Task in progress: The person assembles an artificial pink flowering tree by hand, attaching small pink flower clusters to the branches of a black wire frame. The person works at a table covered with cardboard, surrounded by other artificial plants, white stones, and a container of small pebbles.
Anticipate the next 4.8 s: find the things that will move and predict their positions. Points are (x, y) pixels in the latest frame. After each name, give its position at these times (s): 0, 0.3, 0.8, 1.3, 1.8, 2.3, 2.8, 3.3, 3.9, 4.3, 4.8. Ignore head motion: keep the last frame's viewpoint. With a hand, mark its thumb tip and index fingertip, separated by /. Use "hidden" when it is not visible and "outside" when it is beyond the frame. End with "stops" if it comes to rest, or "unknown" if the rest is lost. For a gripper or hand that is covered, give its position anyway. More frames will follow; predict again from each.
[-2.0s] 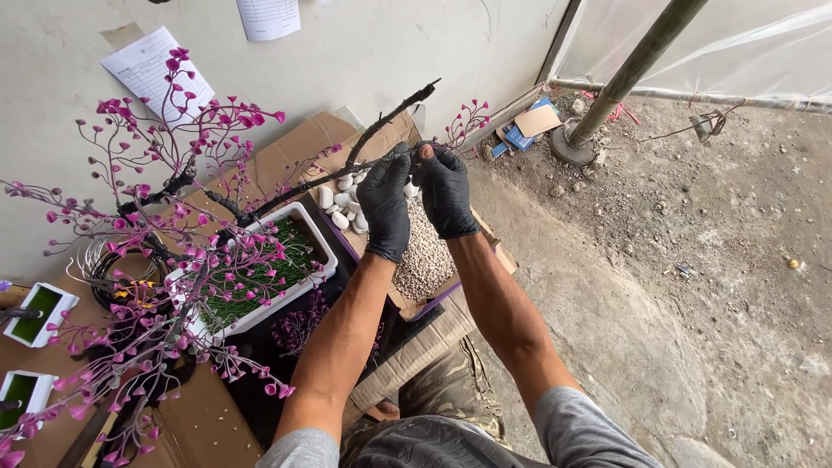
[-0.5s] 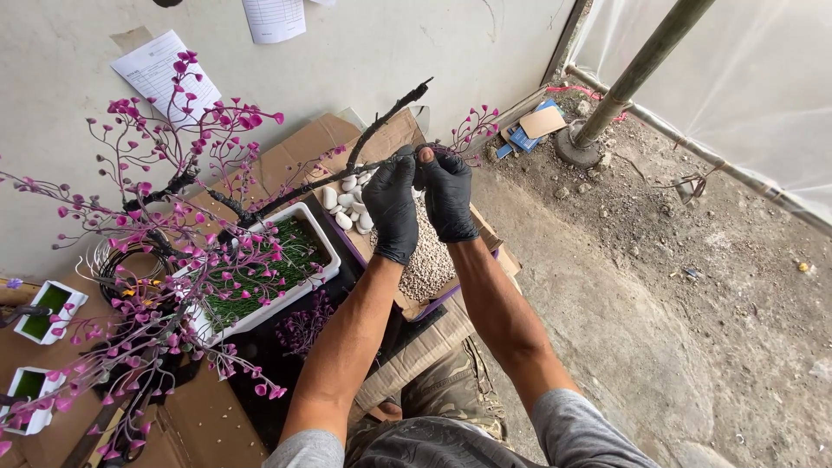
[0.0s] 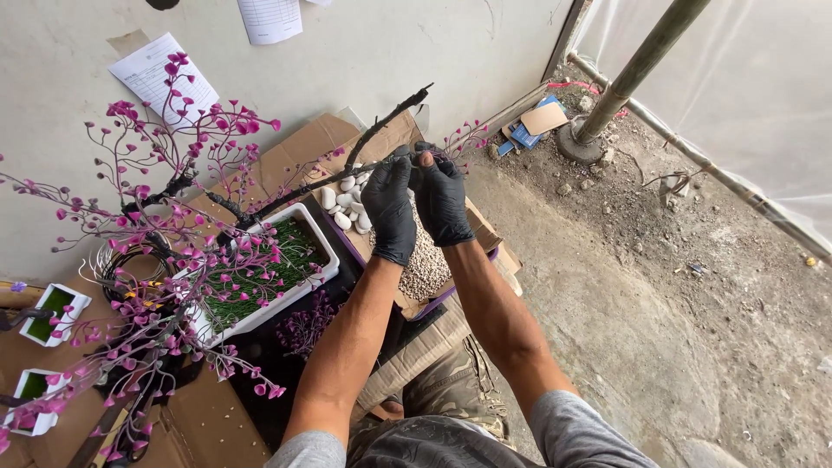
left hand: (408, 155)/(413, 153) (409, 156)/(410, 152) (411, 156)/(413, 152) (419, 164)/(416, 159) (405, 271)/(410, 257) (373, 399)/(365, 387) (326, 399)/(324, 389) (329, 399)/(320, 400) (291, 405)/(295, 407) (314, 395)/(313, 396) (343, 394)/(337, 382)
right hand: (417, 156)/(415, 154) (413, 159)/(410, 157) (414, 159)/(412, 155) (424, 189)/(422, 182) (426, 347)/(417, 334) (366, 378)/(362, 372) (329, 392)/(324, 381) (306, 402)/(301, 402) (324, 398)/(310, 396) (335, 393)/(330, 383) (335, 399)/(337, 373)

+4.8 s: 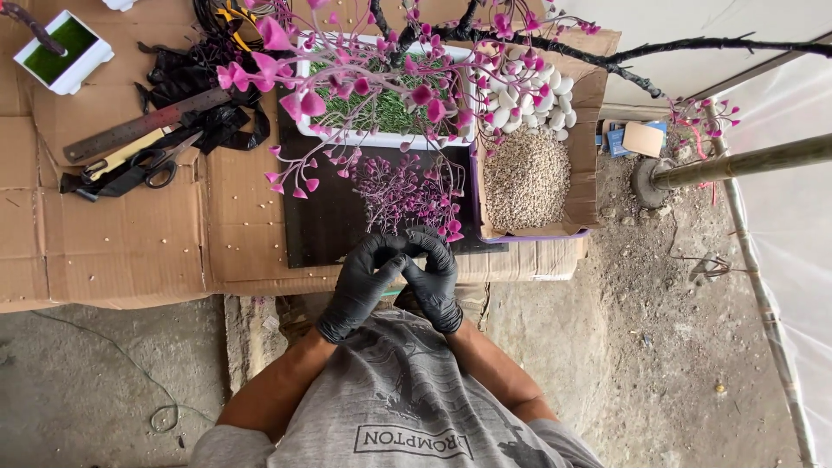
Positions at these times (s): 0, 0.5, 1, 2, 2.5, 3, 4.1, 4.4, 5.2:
left hand: (407, 255)/(404, 241) (407, 248)/(406, 238) (407, 252)/(400, 250) (409, 234)/(411, 241) (386, 241)/(382, 237) (404, 256)/(389, 212) (398, 248)/(374, 204) (385, 240)/(379, 217) (366, 199)/(365, 187)
right hand: (395, 254)/(410, 233) (395, 248)/(406, 232) (402, 246)/(405, 221) (414, 243)/(414, 230) (417, 232)/(421, 221) (513, 224)/(456, 189) (502, 218)/(459, 196) (477, 216)/(450, 206) (376, 196)/(371, 184)

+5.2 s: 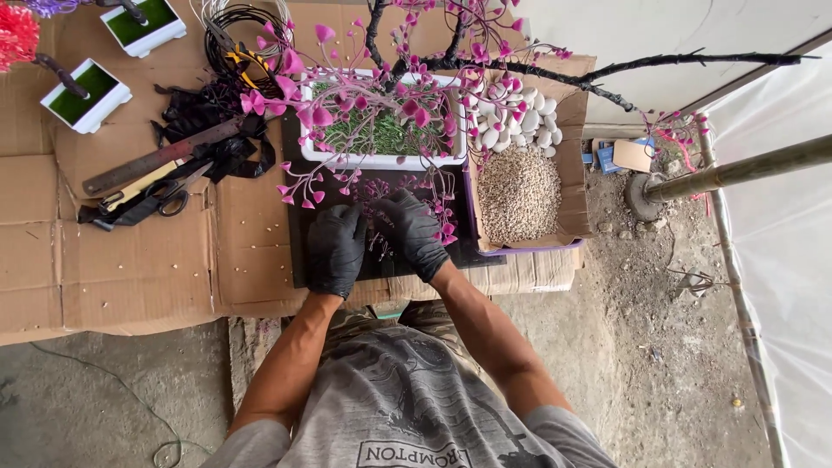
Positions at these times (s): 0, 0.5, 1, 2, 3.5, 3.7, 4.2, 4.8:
pink flower sprig: hidden hidden hidden hidden (350, 224) (349, 223) (352, 231) (367, 229)
left hand: (365, 220)/(363, 209) (355, 220)/(358, 216) (363, 226)/(362, 206) (408, 240)/(395, 218) (373, 226)/(376, 226) (374, 227)/(377, 228) (380, 238)/(381, 235) (401, 244)/(398, 235)
right hand: (375, 217)/(369, 206) (418, 204)/(424, 198) (453, 214)/(460, 213) (432, 246)/(439, 246) (469, 231)/(423, 231) (468, 229)/(420, 226) (463, 233)/(421, 225) (413, 253)/(416, 243)

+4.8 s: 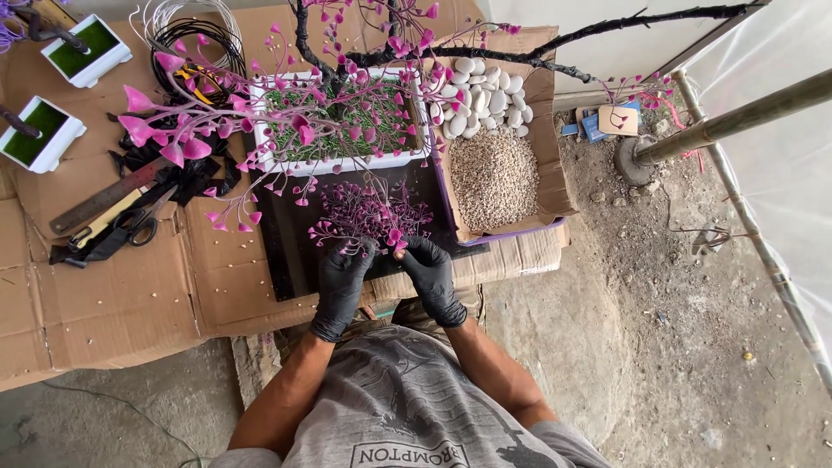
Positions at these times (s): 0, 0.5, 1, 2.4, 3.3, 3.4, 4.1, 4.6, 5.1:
pink flower sprig: (341, 234) (351, 228) (364, 221) (375, 234) (391, 233) (392, 233) (448, 267) (503, 262) (527, 256)
left hand: (377, 245)/(374, 236) (378, 245)/(375, 238) (385, 245)/(383, 238) (368, 252)/(373, 245) (391, 263)/(392, 249) (386, 250)/(388, 253) (413, 257)/(415, 255) (457, 247)/(463, 247) (477, 250)/(481, 246)
right hand: (391, 253)/(394, 242) (381, 262)/(389, 260) (385, 254)/(391, 256) (374, 268)/(379, 259) (387, 256)/(389, 267) (385, 258)/(388, 267) (413, 259)/(419, 266) (459, 258)/(460, 243) (489, 246)/(481, 248)

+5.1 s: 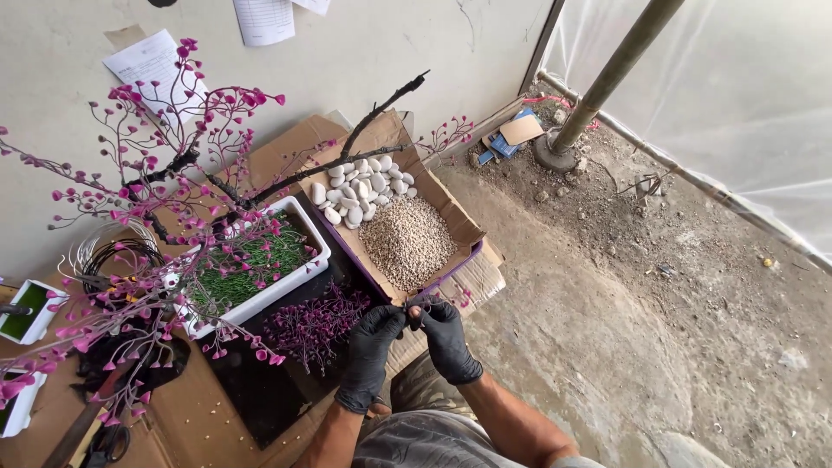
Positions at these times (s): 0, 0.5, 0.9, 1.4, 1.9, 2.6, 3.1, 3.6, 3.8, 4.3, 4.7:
pink flower sprig: (449, 299) (432, 270) (412, 279) (425, 242) hidden hidden hidden hidden hidden hidden hidden
left hand: (404, 316)/(407, 311) (384, 273)/(383, 276) (403, 276)/(401, 278) (420, 249)/(420, 247) (418, 211)/(413, 207) (383, 159)/(384, 156) (378, 154)/(380, 153) (375, 152)/(382, 147) (376, 153)/(382, 147) (380, 154)/(386, 155) (380, 150)/(391, 156)
right hand: (412, 307)/(408, 313) (416, 306)/(414, 304) (412, 293)/(410, 285) (417, 246)/(417, 240) (423, 196)/(421, 189) (396, 140)/(393, 131) (391, 146)/(392, 140) (393, 142)/(393, 139) (394, 142)/(392, 139) stops

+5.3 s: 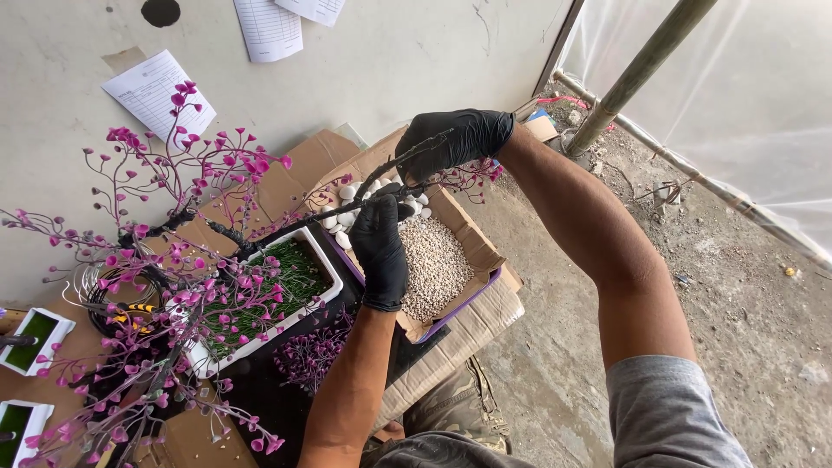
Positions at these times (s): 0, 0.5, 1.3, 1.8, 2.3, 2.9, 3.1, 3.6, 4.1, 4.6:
left hand: (392, 193)/(403, 190) (395, 193)/(408, 198) (396, 190)/(407, 194) (392, 194)/(393, 192) (394, 195)/(391, 192) (392, 198)/(395, 192) (396, 200)/(397, 190) (403, 193)/(407, 194) (400, 199)/(408, 194) (393, 229)/(396, 211)
right hand: (405, 188)/(403, 187) (406, 189)/(406, 188) (405, 196)/(406, 193) (402, 187)/(406, 185) (403, 193)/(402, 189) (409, 177)/(401, 171) (440, 170)/(436, 142) (438, 162)/(442, 152) (436, 147)/(431, 128) (523, 181)/(526, 154)

